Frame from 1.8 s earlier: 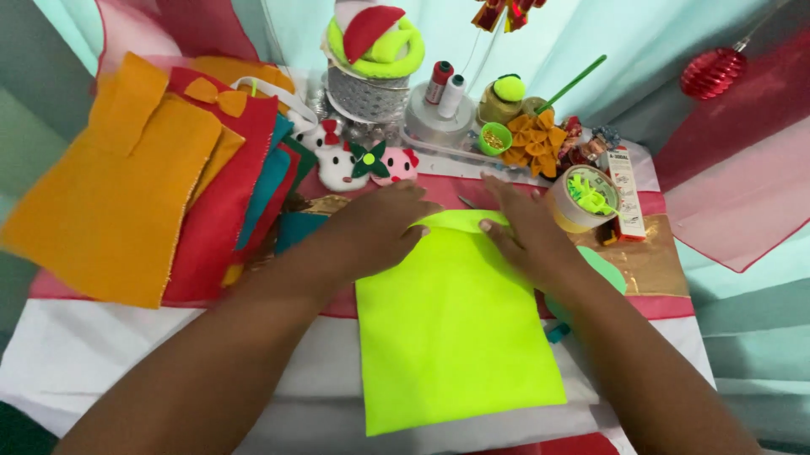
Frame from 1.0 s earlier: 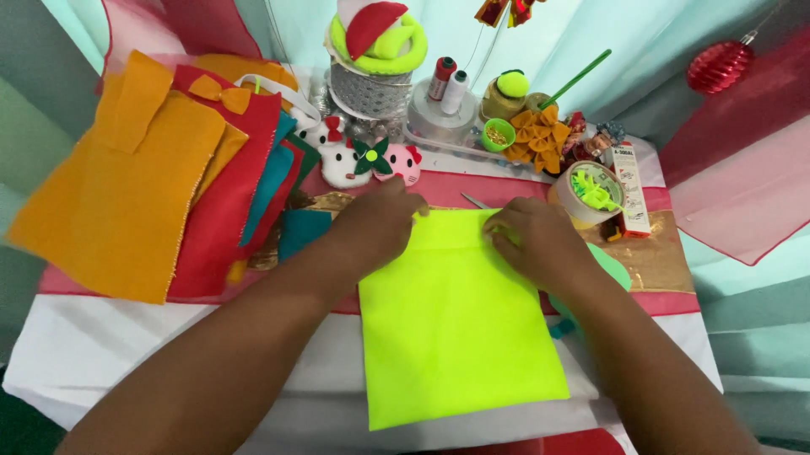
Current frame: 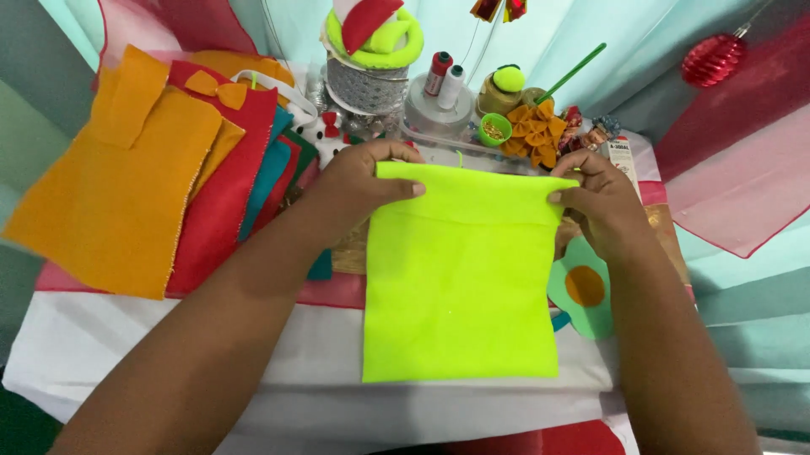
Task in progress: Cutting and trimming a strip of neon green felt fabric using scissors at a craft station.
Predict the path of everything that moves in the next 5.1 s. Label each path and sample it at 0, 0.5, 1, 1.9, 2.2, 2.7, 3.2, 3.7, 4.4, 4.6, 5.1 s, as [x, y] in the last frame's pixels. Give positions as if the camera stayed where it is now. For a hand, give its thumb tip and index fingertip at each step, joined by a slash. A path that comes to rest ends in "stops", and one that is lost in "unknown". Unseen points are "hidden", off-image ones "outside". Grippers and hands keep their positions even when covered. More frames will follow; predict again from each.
neon green felt sheet: [462, 269] [459, 304] [459, 311] [449, 290] [462, 265] [412, 269] [386, 305] [396, 298] stops
black-handled scissors: [473, 200] [473, 200] [473, 200] hidden hidden hidden [505, 216] [593, 215] [570, 223] stops
left hand: [422, 193]/[425, 160] [446, 239]/[466, 219] [449, 258]/[471, 252] [431, 246]/[428, 143] [423, 182]/[413, 174] [406, 152]/[369, 141] [373, 194]/[388, 183] [367, 169]/[389, 154] [364, 173]/[383, 167] [365, 173]/[379, 169] [364, 174]/[375, 169]
right hand: [553, 199]/[553, 173] [485, 219]/[477, 208] [478, 229]/[476, 225] [514, 221]/[499, 194] [568, 175]/[572, 167] [603, 223]/[609, 184] [508, 239]/[501, 205] [586, 236]/[570, 195] [580, 242]/[553, 214] [578, 242]/[553, 215] [584, 236]/[552, 214]

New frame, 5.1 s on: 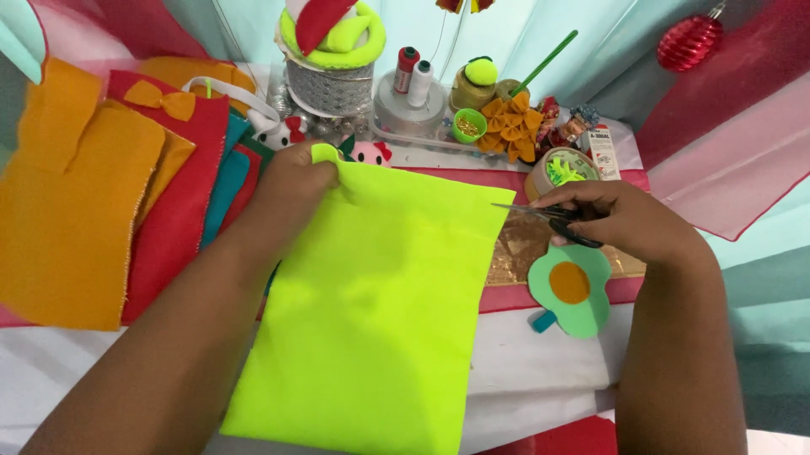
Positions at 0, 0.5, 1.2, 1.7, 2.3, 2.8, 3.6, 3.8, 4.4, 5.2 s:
black-handled scissors: [553, 216] [552, 217] [551, 215] [546, 216] [544, 217] [544, 217] [531, 219] [526, 219] [523, 212] [517, 216]
left hand: [332, 178]/[344, 172] [331, 179]/[345, 172] [330, 179]/[342, 172] [336, 183]/[348, 175] [336, 178]/[347, 173] [334, 178]/[349, 174] [353, 176]/[357, 156] [351, 175]/[355, 163] [342, 170]/[346, 165] [350, 173]/[358, 166]
right hand: [566, 230]/[533, 209] [562, 238]/[536, 210] [568, 229]/[537, 207] [561, 231]/[525, 210] [570, 226]/[526, 211] [562, 231]/[530, 208] [542, 244]/[521, 210] [530, 242]/[520, 201] [525, 239]/[516, 194] [520, 237]/[506, 192]

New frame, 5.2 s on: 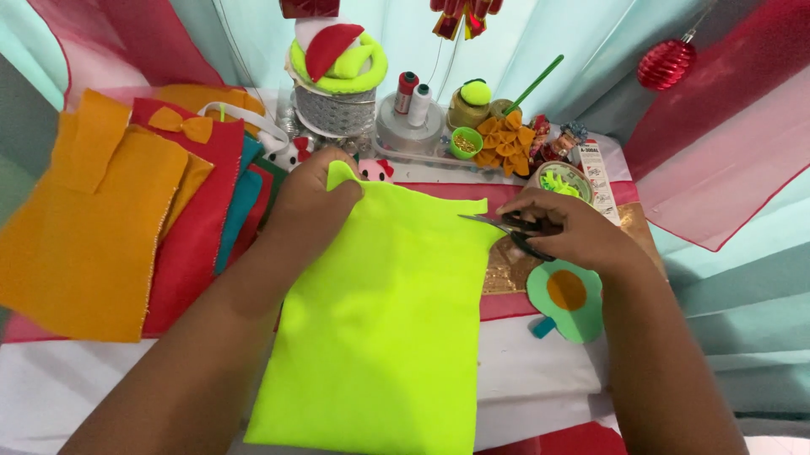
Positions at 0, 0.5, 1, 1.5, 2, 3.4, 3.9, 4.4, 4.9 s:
black-handled scissors: [511, 226] [510, 226] [510, 224] [506, 228] [508, 228] [500, 224] [498, 227] [515, 231] [496, 232]
left hand: [353, 189]/[361, 182] [350, 185]/[357, 170] [350, 182]/[355, 169] [361, 186]/[367, 176] [352, 181]/[359, 166] [362, 184]/[370, 171] [363, 188]/[373, 174] [373, 202]/[392, 192] [375, 203]/[393, 190]
right hand: [515, 246]/[500, 204] [519, 242]/[501, 202] [527, 237]/[506, 202] [514, 243]/[494, 202] [524, 238]/[500, 200] [520, 236]/[497, 198] [514, 239]/[491, 201] [519, 255]/[502, 211] [502, 250]/[483, 209]

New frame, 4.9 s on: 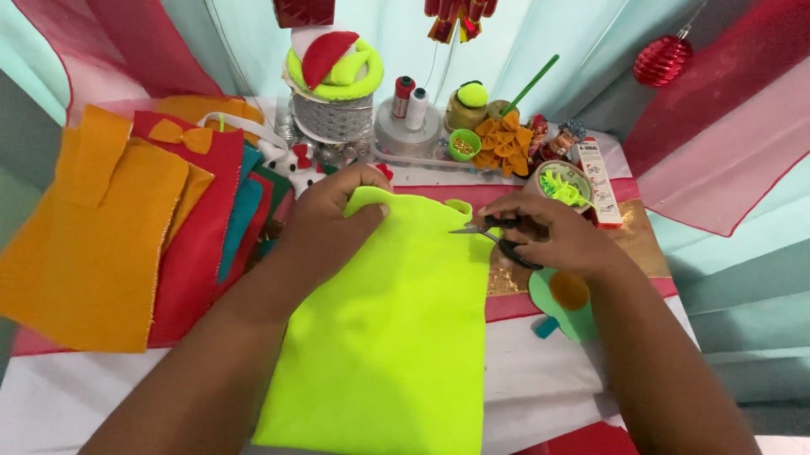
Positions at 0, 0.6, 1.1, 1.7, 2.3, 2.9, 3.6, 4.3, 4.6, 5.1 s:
black-handled scissors: [496, 234] [483, 233] [482, 231] [474, 224] [462, 216] [473, 226] [467, 222] stops
left hand: [375, 209]/[392, 196] [373, 197]/[375, 178] [377, 207]/[371, 190] [374, 207]/[373, 192] [365, 205]/[371, 192] [361, 199]/[359, 184] [365, 201]/[362, 185] [364, 198]/[362, 184] [364, 197]/[363, 181] [376, 204]/[380, 182]
right hand: [503, 251]/[482, 211] [487, 253]/[469, 219] [483, 246]/[466, 216] [474, 246]/[463, 207] [477, 233]/[459, 197] [473, 242]/[461, 209] [466, 240]/[458, 206] [470, 239]/[461, 205] [474, 238]/[465, 203] [468, 237]/[459, 197]

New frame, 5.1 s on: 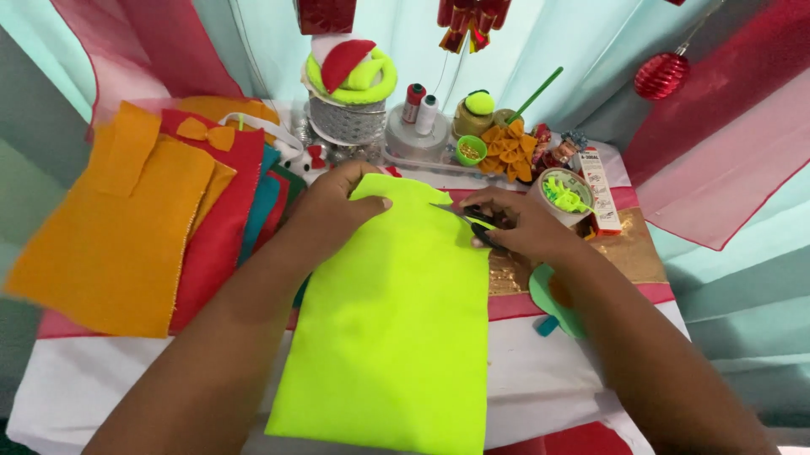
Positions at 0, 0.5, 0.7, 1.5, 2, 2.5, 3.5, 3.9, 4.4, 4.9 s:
black-handled scissors: [472, 219] [472, 216] [471, 226] [465, 222] [460, 216] [457, 217] stops
left hand: [387, 203]/[391, 182] [400, 210]/[386, 194] [392, 216]/[382, 209] [391, 216]/[386, 206] [392, 210]/[383, 206] [390, 196]/[381, 197] [375, 204]/[369, 189] [392, 208]/[386, 184] stops
right hand: [473, 237]/[465, 199] [470, 230]/[452, 201] [472, 240]/[453, 211] [465, 238]/[451, 204] [465, 235]/[452, 203] [459, 236]/[447, 205] stops

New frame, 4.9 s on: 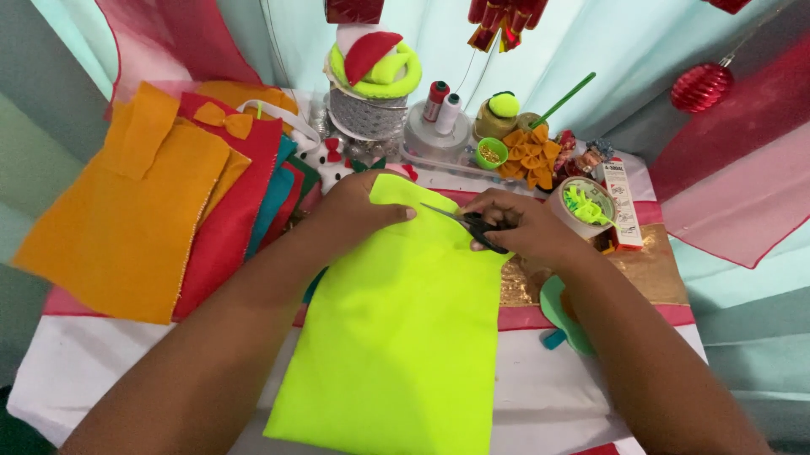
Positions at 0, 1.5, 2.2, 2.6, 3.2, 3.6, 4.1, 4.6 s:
neon green felt sheet: [399, 320] [396, 324] [397, 327] [396, 330] [398, 332] [397, 333] [398, 337] [403, 336]
black-handled scissors: [467, 222] [464, 225] [461, 227] [459, 229] [460, 233] [465, 238] stops
left hand: [403, 211]/[401, 184] [402, 211]/[406, 188] [428, 224]/[432, 205] [430, 228]/[433, 209] [426, 229]/[424, 212] [426, 231]/[423, 215] [413, 236]/[411, 221] [436, 238]/[430, 229]
right hand: [473, 245]/[465, 207] [469, 250]/[462, 207] [468, 254]/[460, 212] [468, 252]/[457, 214] [464, 264]/[453, 187] [466, 262]/[445, 199] [462, 269]/[444, 202] [466, 261]/[450, 214]

